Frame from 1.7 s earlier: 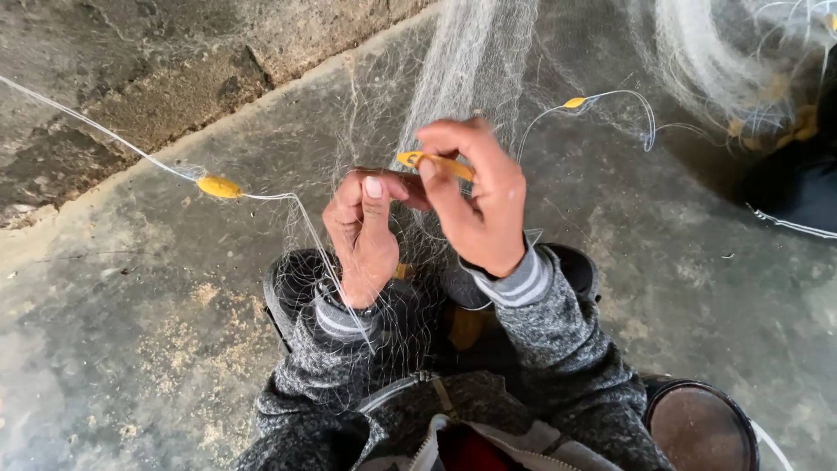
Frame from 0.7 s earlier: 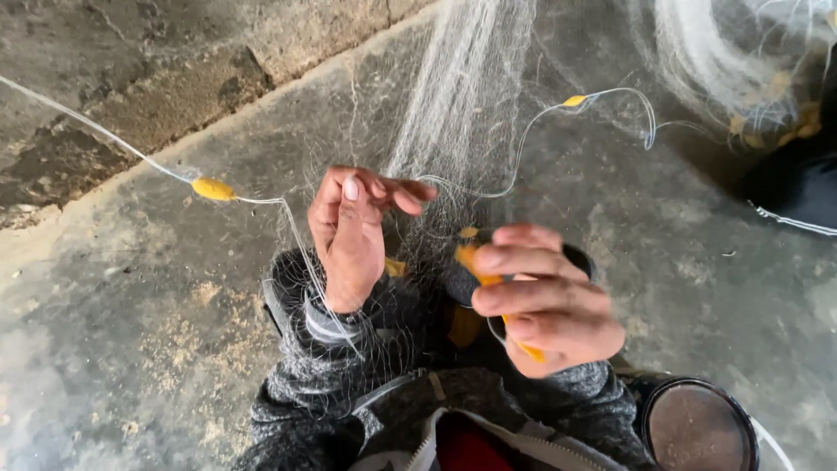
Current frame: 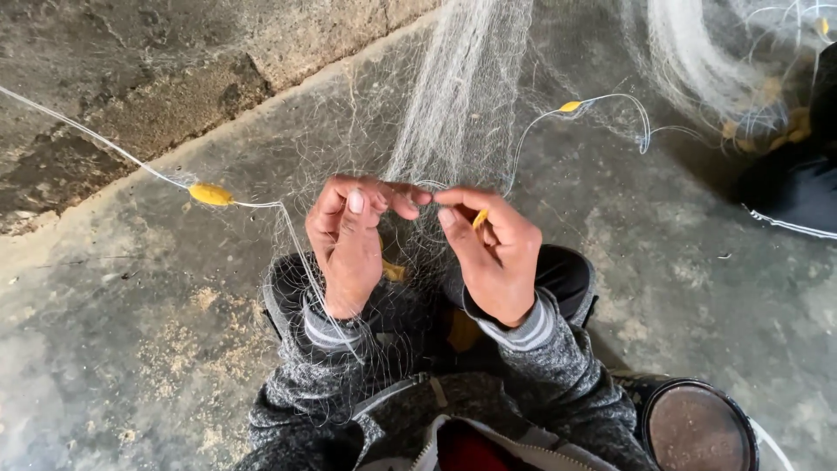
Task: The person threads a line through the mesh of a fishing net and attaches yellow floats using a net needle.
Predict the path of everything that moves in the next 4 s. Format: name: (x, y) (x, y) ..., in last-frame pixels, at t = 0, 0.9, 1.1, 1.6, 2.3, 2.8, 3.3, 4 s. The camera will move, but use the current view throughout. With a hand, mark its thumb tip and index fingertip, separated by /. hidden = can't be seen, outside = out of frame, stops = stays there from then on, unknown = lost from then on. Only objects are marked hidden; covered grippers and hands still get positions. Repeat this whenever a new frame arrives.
yellow net needle: (481, 220) (478, 240) (473, 245) (463, 254) (461, 249) (467, 234) (446, 250) (491, 278)
left hand: (348, 195)/(385, 208) (373, 206)/(388, 224) (370, 212)/(388, 225) (369, 217)/(391, 225) (363, 204)/(381, 217) (341, 195)/(345, 210) (355, 204)/(352, 222) (378, 198)/(350, 190)
right hand: (445, 212)/(441, 200) (446, 223)/(433, 215) (443, 230)/(429, 219) (436, 236)/(419, 229) (432, 233)/(415, 224) (436, 219)/(419, 210) (428, 234)/(404, 224) (471, 274)/(433, 235)

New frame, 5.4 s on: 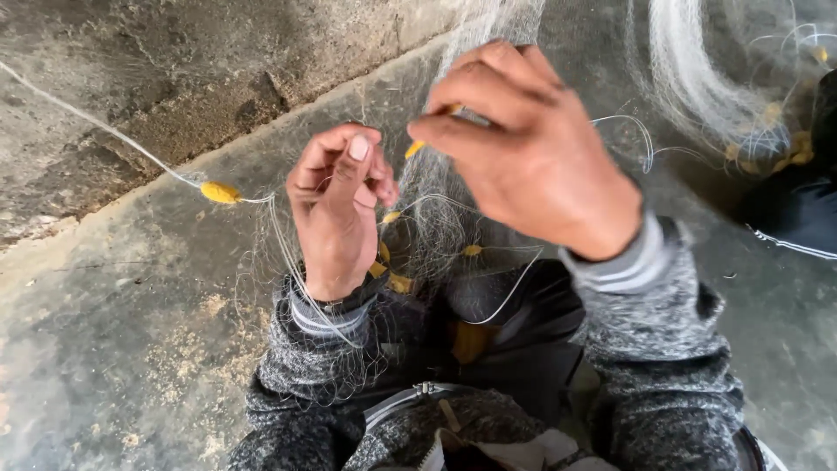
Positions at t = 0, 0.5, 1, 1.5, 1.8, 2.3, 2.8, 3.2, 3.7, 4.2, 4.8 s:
yellow net needle: (432, 131) (415, 134) (415, 116) (416, 120) (416, 120) (404, 120) (465, 129) (424, 126) (480, 90) (420, 125) (514, 98)
white mesh fishing net: (432, 183) (423, 180) (421, 176) (422, 176) (420, 175) (426, 205) (440, 173) (435, 166) (444, 153) (428, 167) (442, 153)
left hand: (361, 145)/(374, 142) (364, 131)/(372, 136) (362, 130)/(371, 140) (362, 131)/(375, 138) (362, 133)/(375, 137) (372, 134)/(384, 141) (378, 132)/(386, 139) (381, 130)/(390, 139) (378, 134)/(382, 139) (377, 135)/(385, 140) (370, 131)/(382, 137)
right hand: (439, 121)/(428, 129) (436, 116)/(428, 122) (417, 116)/(406, 108) (419, 119)/(408, 110) (418, 119)/(407, 111) (406, 130)/(384, 102) (490, 119)/(482, 114) (455, 102)/(437, 115) (501, 88)/(476, 74) (436, 113)/(431, 119) (519, 92)/(513, 95)

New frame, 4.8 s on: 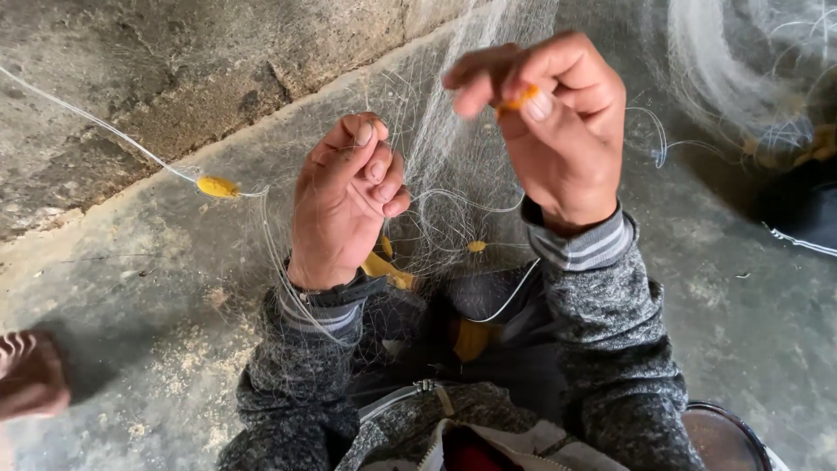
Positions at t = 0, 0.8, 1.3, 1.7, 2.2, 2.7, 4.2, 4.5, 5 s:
yellow net needle: (518, 99) (415, 120) (418, 114) (423, 118) (423, 119) (423, 114) (418, 114) (417, 113) (429, 108)
white mesh fishing net: (442, 154) (421, 168) (423, 164) stops
left hand: (366, 132)/(378, 138) (375, 136)/(383, 137) (360, 129)/(370, 139) (384, 146)/(391, 126) (396, 135)/(400, 129) (386, 133)/(387, 134) (381, 133)/(378, 129) (383, 132)/(379, 131) (386, 125)/(383, 136)
right hand: (523, 93)/(517, 96) (434, 113)/(426, 114) (430, 111)/(423, 104) (434, 110)/(421, 111) (433, 113)/(420, 113) (442, 106)/(430, 110) (431, 106)/(420, 115) (429, 105)/(417, 109) (436, 103)/(425, 107)

